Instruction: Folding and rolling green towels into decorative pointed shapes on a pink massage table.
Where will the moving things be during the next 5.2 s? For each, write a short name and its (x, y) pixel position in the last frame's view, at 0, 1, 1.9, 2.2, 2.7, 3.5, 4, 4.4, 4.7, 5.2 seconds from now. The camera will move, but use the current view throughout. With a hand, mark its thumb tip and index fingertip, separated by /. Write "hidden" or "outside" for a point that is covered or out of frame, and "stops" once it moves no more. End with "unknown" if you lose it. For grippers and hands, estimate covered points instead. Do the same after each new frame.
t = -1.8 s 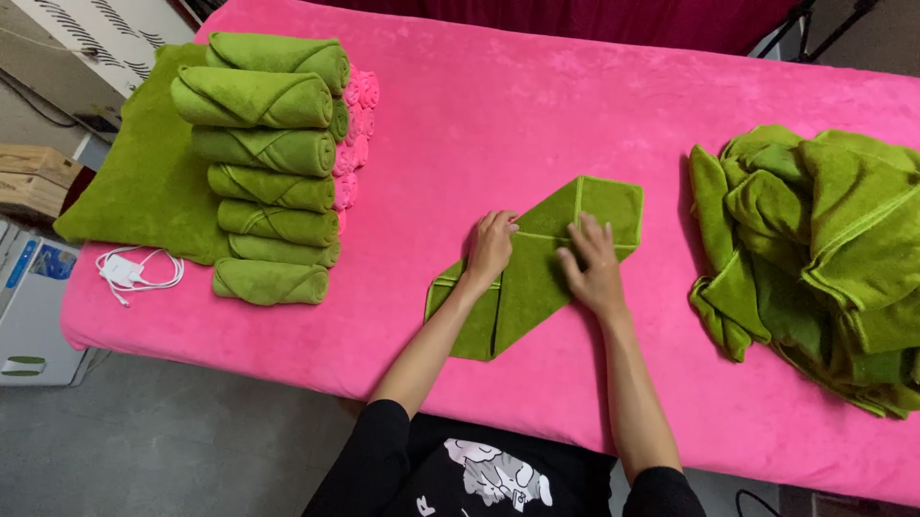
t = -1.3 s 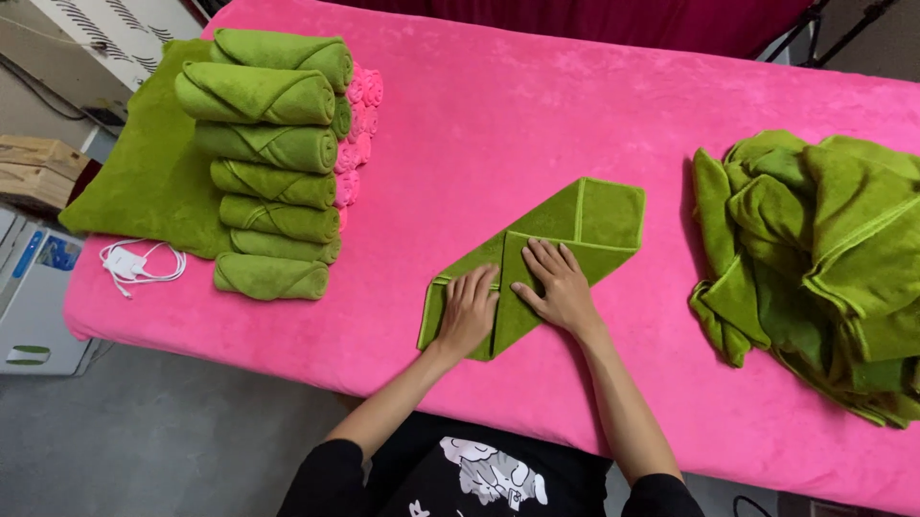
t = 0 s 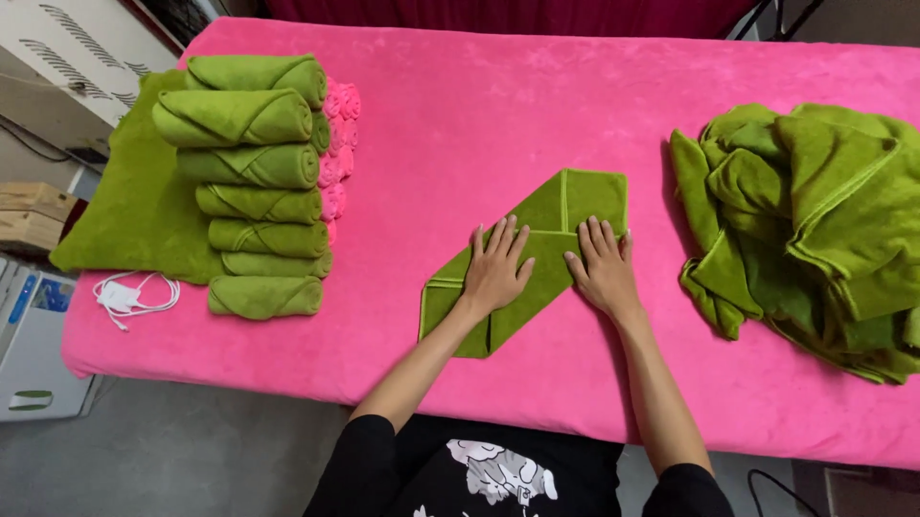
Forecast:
green towel: (532, 264) (523, 264) (523, 263) (522, 265) (459, 244) (540, 257) (538, 242) (535, 242) (535, 251) (538, 259)
left hand: (532, 258)/(528, 225) (492, 348)/(503, 326) (489, 353)/(498, 343) (470, 337)/(477, 331) (447, 152)/(453, 152) (579, 178)/(579, 170) (512, 272)/(492, 248) (520, 336)/(503, 297) (519, 342)/(525, 328) (519, 315)/(513, 305)
right hand: (563, 253)/(579, 224) (546, 311)/(533, 262) (562, 283)/(553, 269) (551, 296)/(545, 281) (511, 272)/(518, 278) (562, 251)/(559, 257) (568, 241)/(566, 246) (555, 304)/(574, 253) (577, 301)/(573, 277) (572, 276)/(578, 257)

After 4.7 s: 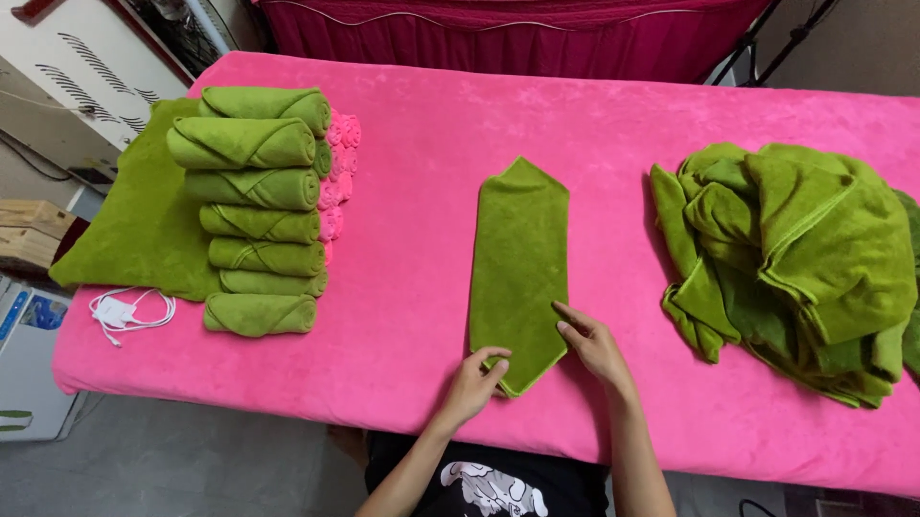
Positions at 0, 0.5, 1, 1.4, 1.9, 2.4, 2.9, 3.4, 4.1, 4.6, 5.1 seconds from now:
green towel: (519, 276) (522, 283) (523, 293) (521, 298) (520, 302) (525, 295) stops
left hand: (503, 363)/(509, 350) (502, 336)/(497, 327) (503, 206)/(486, 172) (537, 175)/(520, 151) (529, 162)/(525, 145) (521, 236)/(513, 214) (509, 231)/(502, 202) (501, 237)/(488, 203) (505, 232)/(496, 202) (520, 222)/(515, 197) (521, 236)/(512, 215)
right hand: (558, 324)/(555, 301) (554, 300)/(560, 282) (562, 199)/(571, 189) (566, 198)/(566, 191) (568, 202)/(572, 187) (529, 234)/(540, 212) (510, 236)/(518, 210) (498, 183)/(517, 165) (497, 159)/(515, 145) (526, 217)/(535, 200) (531, 232)/(541, 214)

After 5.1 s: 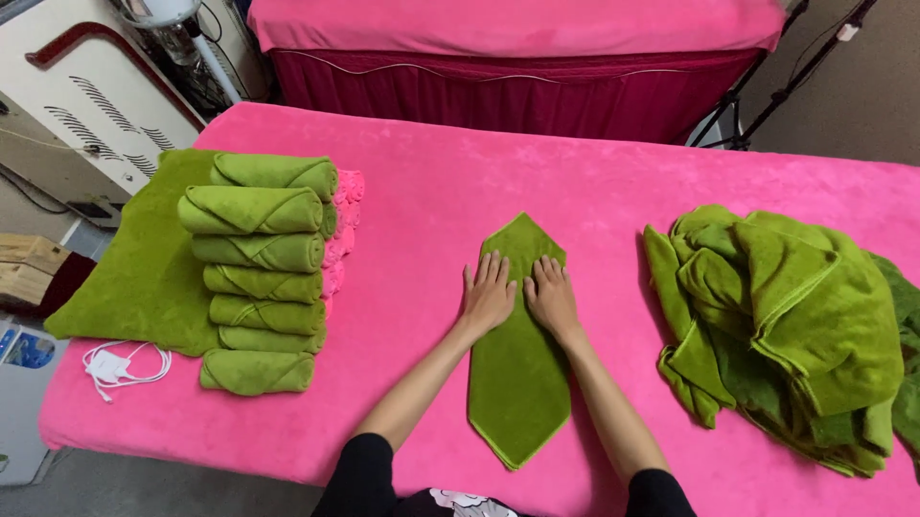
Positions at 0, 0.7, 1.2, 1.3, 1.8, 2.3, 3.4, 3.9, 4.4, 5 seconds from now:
green towel: (520, 342) (519, 338) (515, 331) (514, 331) (515, 327) (516, 329) (515, 319) (516, 317) (516, 314) (516, 309)
left hand: (515, 281)/(506, 258) (514, 305)/(510, 279) (493, 374)/(497, 342) (489, 386)/(494, 354) (471, 423)/(496, 384) (502, 444)/(502, 437) (496, 425)/(510, 406) (499, 419)/(513, 410) (498, 409)/(500, 403) (495, 393)/(503, 393)
right hand: (525, 276)/(535, 258) (520, 296)/(533, 275) (522, 377)/(528, 343) (523, 387)/(529, 353) (543, 427)/(531, 390) (524, 447)/(519, 435) (528, 432)/(521, 424) (523, 430)/(512, 423) (528, 414)/(515, 399) (532, 409)/(517, 393)

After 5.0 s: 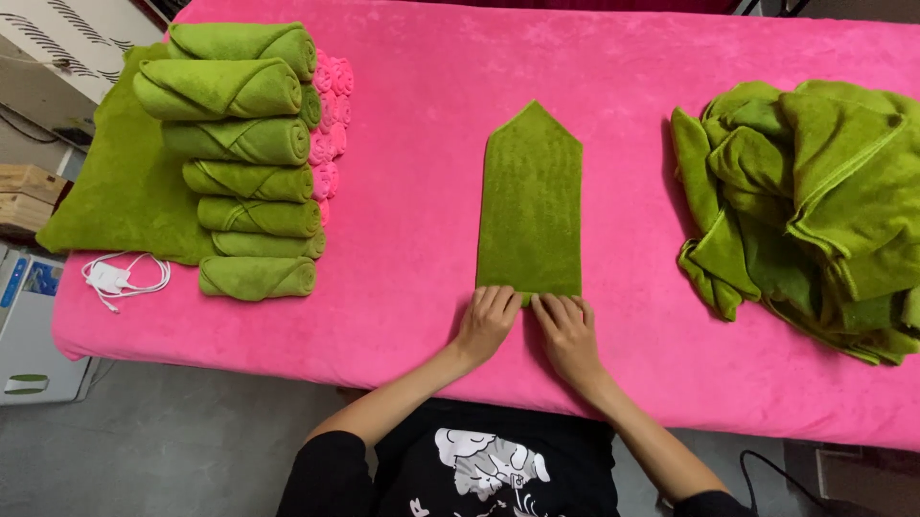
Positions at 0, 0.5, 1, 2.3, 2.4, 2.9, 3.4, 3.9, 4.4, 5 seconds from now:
green towel: (530, 213) (532, 209) (532, 207) (533, 206) (532, 206) (530, 201) (529, 193) (532, 183) (533, 175) (532, 173)
left hand: (509, 300)/(517, 300) (512, 294)/(517, 288) (515, 281)/(519, 277) (515, 267)/(520, 260) (509, 265)/(511, 264) (506, 259)/(512, 257) (516, 257)/(516, 242) (513, 228)/(519, 226) (515, 217)/(520, 211) (516, 210)/(520, 200)
right hand: (547, 315)/(532, 299) (550, 292)/(537, 285) (544, 283)/(543, 275) (561, 269)/(564, 262) (557, 275)/(563, 266) (562, 265)/(561, 267) (551, 258)/(546, 246) (555, 230)/(552, 228) (555, 218)/(551, 211) (553, 214)/(556, 208)

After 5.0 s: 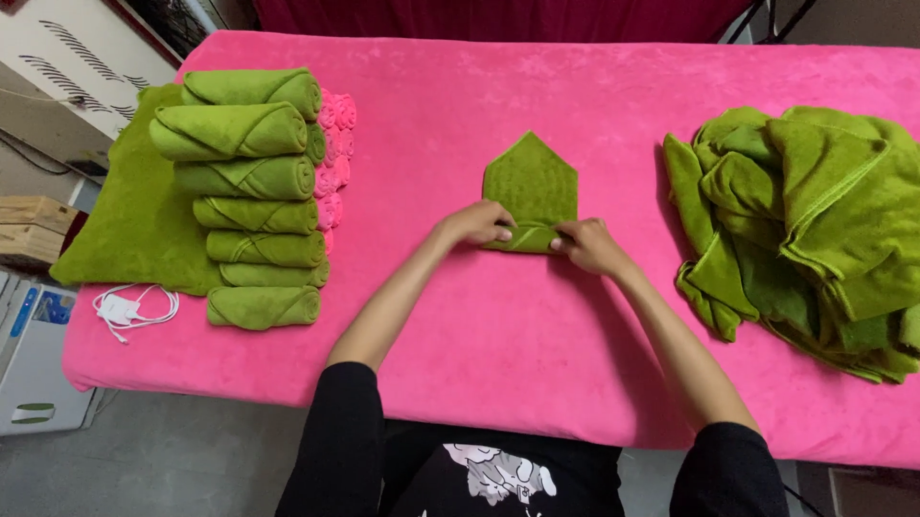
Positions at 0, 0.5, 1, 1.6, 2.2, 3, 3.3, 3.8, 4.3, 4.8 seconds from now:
green towel: (529, 203) (529, 202) (528, 196) (527, 193) (521, 183) (522, 156) (517, 146) (524, 158) (547, 185) (531, 239)
left hand: (514, 239)/(518, 229) (514, 229)/(518, 215) (510, 242)/(509, 210) (505, 208)/(503, 182) (497, 215)/(496, 184) (485, 151)/(475, 141) (482, 149)/(471, 138) (499, 162)/(484, 134) (545, 204)/(553, 170) (536, 258)/(540, 224)
right hand: (550, 242)/(553, 237) (552, 226)/(553, 221) (540, 239)/(541, 212) (549, 205)/(544, 199) (515, 208)/(522, 182) (505, 157)/(516, 149) (505, 119)/(515, 118) (526, 135)/(532, 151) (575, 173)/(601, 157) (578, 231)/(610, 211)

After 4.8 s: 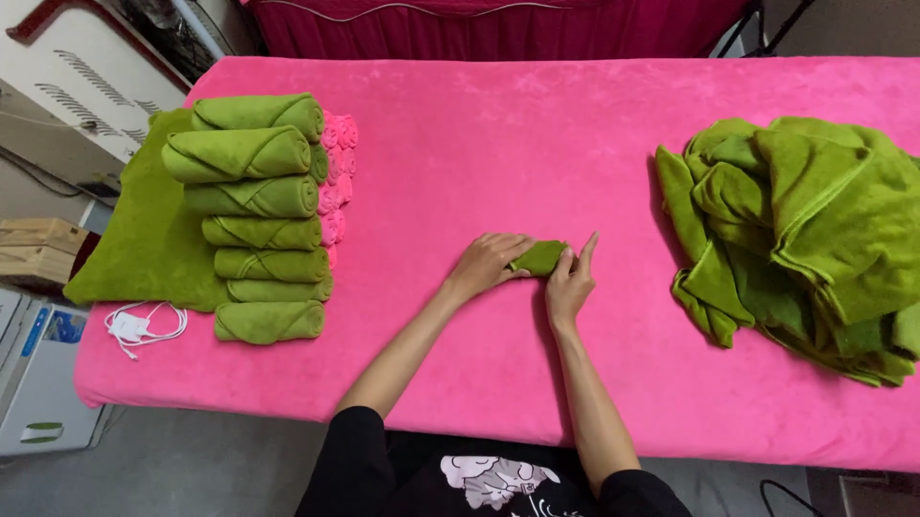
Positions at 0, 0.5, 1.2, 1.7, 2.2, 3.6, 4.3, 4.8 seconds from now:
green towel: (526, 258) (526, 263) (520, 260) (521, 256) (516, 249) (523, 241) stops
left hand: (531, 277)/(534, 244) (526, 282)/(536, 247) (500, 262)/(513, 262) (509, 271)/(502, 264) (512, 250)/(519, 236) (525, 223)/(535, 220) (516, 229)/(540, 230) (532, 214)/(533, 220)
right hand: (570, 251)/(601, 231) (562, 258)/(569, 242) (521, 269)/(522, 246) (517, 266)/(519, 245) (518, 250)/(519, 237) (559, 228)/(557, 215) stops

